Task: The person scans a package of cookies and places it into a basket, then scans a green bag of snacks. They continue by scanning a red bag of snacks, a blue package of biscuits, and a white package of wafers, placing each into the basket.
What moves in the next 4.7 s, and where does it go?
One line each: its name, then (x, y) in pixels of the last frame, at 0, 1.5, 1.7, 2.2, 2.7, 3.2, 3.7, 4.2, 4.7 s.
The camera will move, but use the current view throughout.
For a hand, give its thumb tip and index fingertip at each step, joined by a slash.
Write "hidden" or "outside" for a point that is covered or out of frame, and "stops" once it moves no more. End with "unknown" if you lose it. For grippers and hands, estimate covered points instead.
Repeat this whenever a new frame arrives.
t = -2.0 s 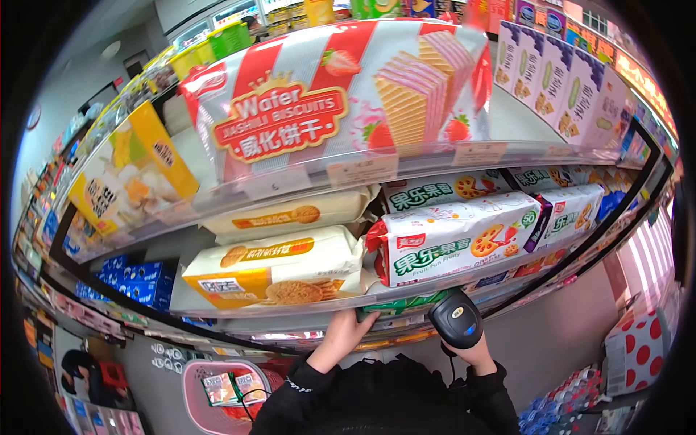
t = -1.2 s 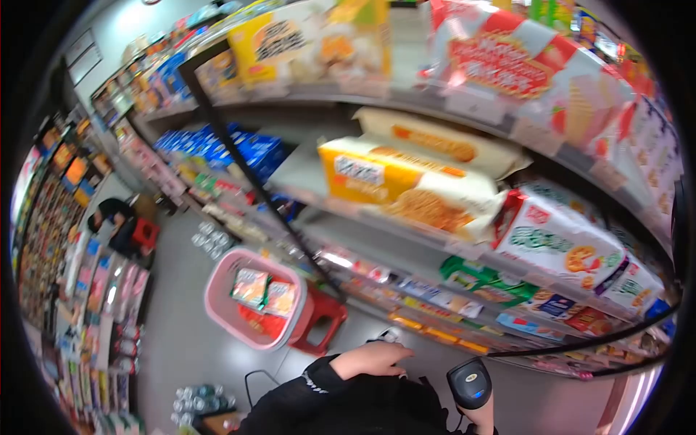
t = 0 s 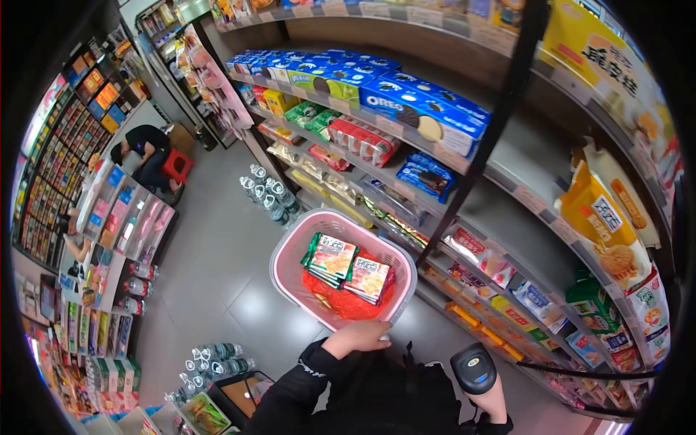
black handheld barcode scanner: (474, 368) (417, 381) (409, 371) (375, 343) (396, 328) (430, 344) (519, 371) (566, 387) (567, 406)
maroon cracker packet: (368, 278) (372, 269) (349, 273) (335, 311) (359, 297) (387, 305) (505, 337) (563, 291) (566, 273)
left hand: (389, 343)/(388, 328) (366, 292)/(378, 256) (343, 260)/(355, 251) (325, 283)/(341, 292) (339, 299)/(363, 273) (378, 323)/(397, 274) (478, 358)/(532, 327) (551, 304)/(584, 274) (566, 280)/(573, 256)
right hand: (463, 387)/(469, 374) (393, 393)/(411, 380) (391, 386)/(406, 372) (365, 363)/(374, 343) (379, 355)/(385, 332) (409, 370)/(418, 342) (494, 392)/(512, 359) (550, 401)/(567, 369) (553, 417)/(567, 393)

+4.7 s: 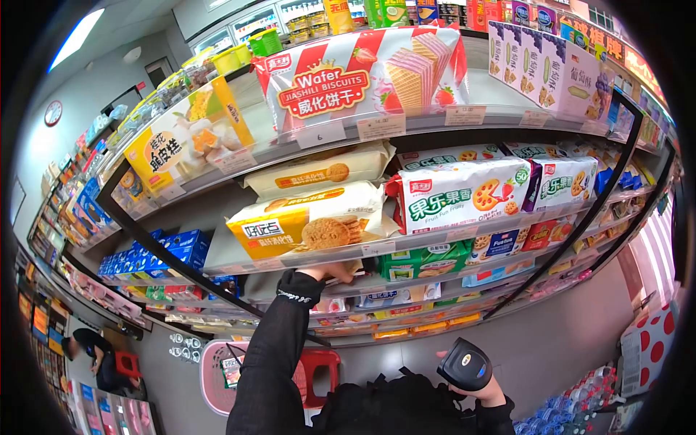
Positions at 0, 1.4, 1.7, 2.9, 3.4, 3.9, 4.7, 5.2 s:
black handheld barcode scanner: (465, 365) (386, 373) (303, 384) (287, 406) (237, 396) (237, 406) (336, 385) (382, 369)
maroon cracker packet: (355, 266) (340, 256) stops
maroon cracker packet: (265, 368) (265, 368) (265, 368) (266, 367) (218, 383) (238, 392) (292, 370) (311, 326)
left hand: (352, 274)/(351, 247) (297, 366)/(300, 356) (252, 389)/(253, 384) (277, 382)/(276, 357) (207, 385)/(229, 370) (220, 385)/(246, 386) (274, 369)/(305, 344) (316, 353)/(314, 302)
right hand: (449, 388)/(450, 356) (374, 398)/(377, 370) (299, 406)/(304, 384) (277, 420)/(288, 403) (236, 412)/(234, 392) (239, 424)/(234, 400) (333, 408)/(332, 381) (377, 397)/(374, 357)

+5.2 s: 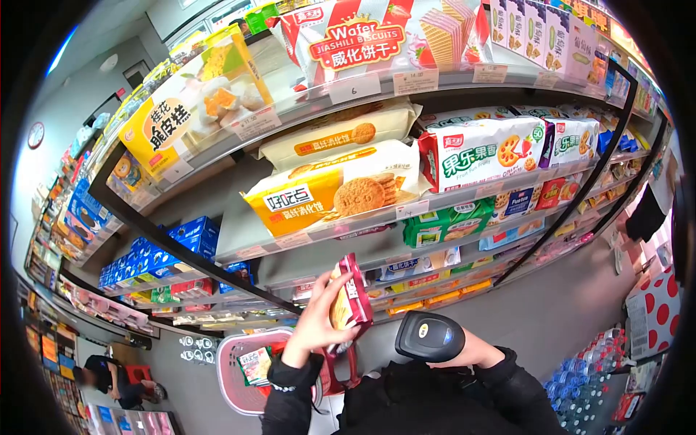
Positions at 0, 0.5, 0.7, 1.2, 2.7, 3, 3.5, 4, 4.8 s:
black handheld barcode scanner: (430, 336) (472, 330) (477, 331) (476, 325) (337, 271) (341, 268) (344, 270) (369, 266) (488, 285)
maroon cracker packet: (349, 301) (361, 240) (370, 234) hidden hidden hidden hidden hidden hidden
left hand: (357, 331)/(348, 275) (357, 250)/(353, 220) (366, 236)/(361, 213) (358, 232)/(354, 212) (301, 275)/(302, 268) (296, 272)/(297, 269) (297, 275)/(297, 271) (309, 278)/(310, 267) (417, 313)/(417, 300)
right hand: (429, 367)/(419, 325) (468, 358)/(463, 325) (473, 357)/(468, 326) (472, 351)/(467, 320) (332, 288)/(330, 266) (334, 283)/(336, 264) (338, 288)/(340, 266) (363, 291)/(365, 269) (486, 309)/(484, 287)

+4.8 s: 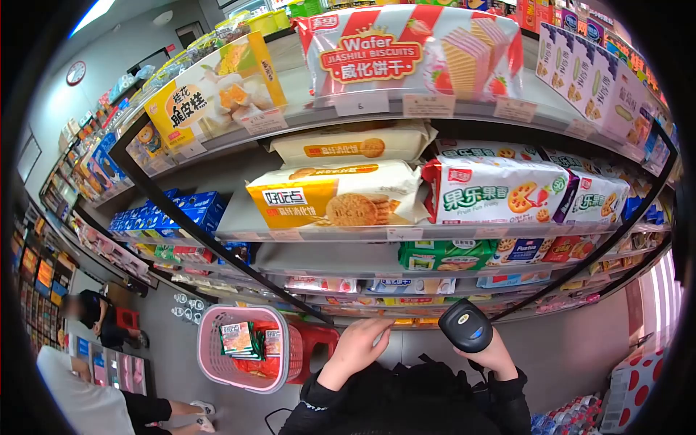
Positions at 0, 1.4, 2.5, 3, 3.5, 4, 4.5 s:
black handheld barcode scanner: (465, 326) (426, 339) (326, 362) (341, 364) (332, 359) stops
left hand: (387, 333)/(391, 321) (337, 351)/(338, 343) (284, 342)/(267, 333) (290, 337)/(265, 326) stops
right hand: (455, 349)/(461, 326) (421, 359)/(423, 339) (316, 382)/(327, 368) (332, 383)/(339, 369) (322, 379)/(330, 364) (325, 384)/(333, 370) (318, 381)/(332, 368)

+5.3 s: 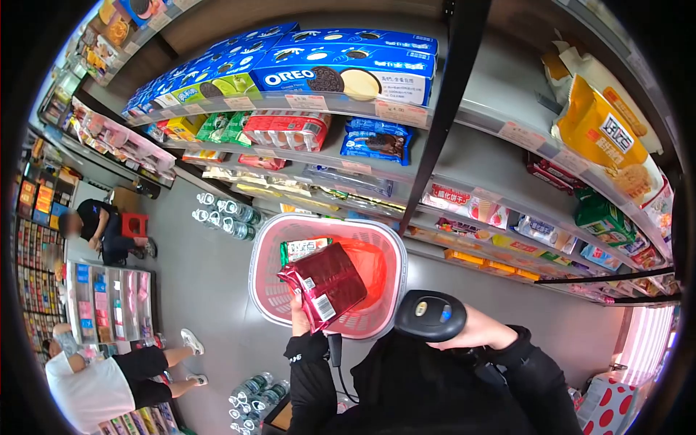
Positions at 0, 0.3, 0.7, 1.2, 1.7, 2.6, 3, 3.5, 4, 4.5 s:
black handheld barcode scanner: (430, 315) (395, 331) (399, 341) (542, 323) (595, 278) (586, 232) (594, 235) (591, 261) (534, 295) (477, 336)
maroon cracker packet: (325, 285) (337, 292) (350, 297) (518, 258) (576, 213) (568, 201) stops
left hand: (297, 294)/(310, 278) (314, 297)/(325, 278) (328, 302)/(342, 281) (519, 288)/(490, 211) (579, 228)/(567, 180) (572, 207)/(564, 177) (559, 210)/(553, 178) (549, 232)/(554, 213) (450, 278)/(452, 268) (391, 296)/(394, 286)
right hand: (433, 349)/(424, 318) (403, 358)/(395, 335) (411, 368)/(402, 345) (521, 354)/(534, 302) (581, 304)/(593, 265) (576, 255)/(577, 240) (584, 254)/(586, 240) (582, 285)/(587, 251) (530, 321)/(529, 295) (470, 359)/(474, 333)

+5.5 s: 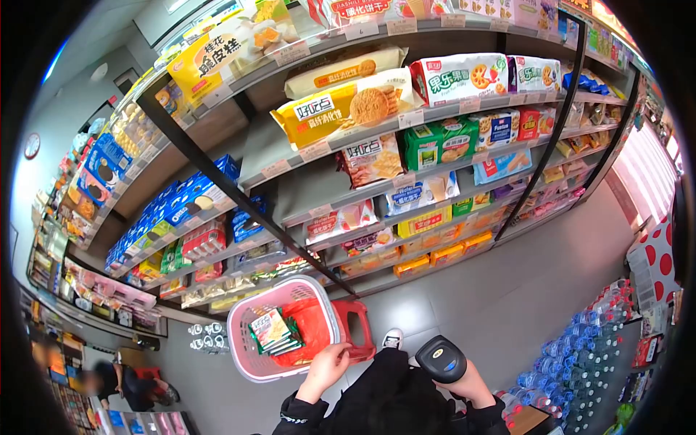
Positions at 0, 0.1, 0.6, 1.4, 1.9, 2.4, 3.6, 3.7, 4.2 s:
black handheld barcode scanner: (440, 359) (440, 359) (430, 364) (355, 366) (351, 369) (343, 368) (338, 375) (338, 385) (391, 395)
green cracker packets: (271, 328) (271, 328) (271, 328) (268, 326) (271, 325) (278, 324) (303, 352) (314, 357) (326, 353)
left hand: (348, 355)/(348, 346) (343, 361)/(343, 352) (322, 366)/(322, 358) (263, 340)/(261, 342) (265, 333)/(263, 336) (272, 332)/(270, 338) (280, 345)/(296, 336) (289, 335)/(311, 334) (329, 333)/(365, 337)
right hand: (433, 381)/(438, 360) (432, 381)/(437, 361) (423, 385)/(427, 365) (347, 383)/(355, 367) (338, 387)/(352, 369) (331, 384)/(344, 368) (328, 400)/(329, 364) (335, 409)/(330, 372) (387, 419)/(387, 390)

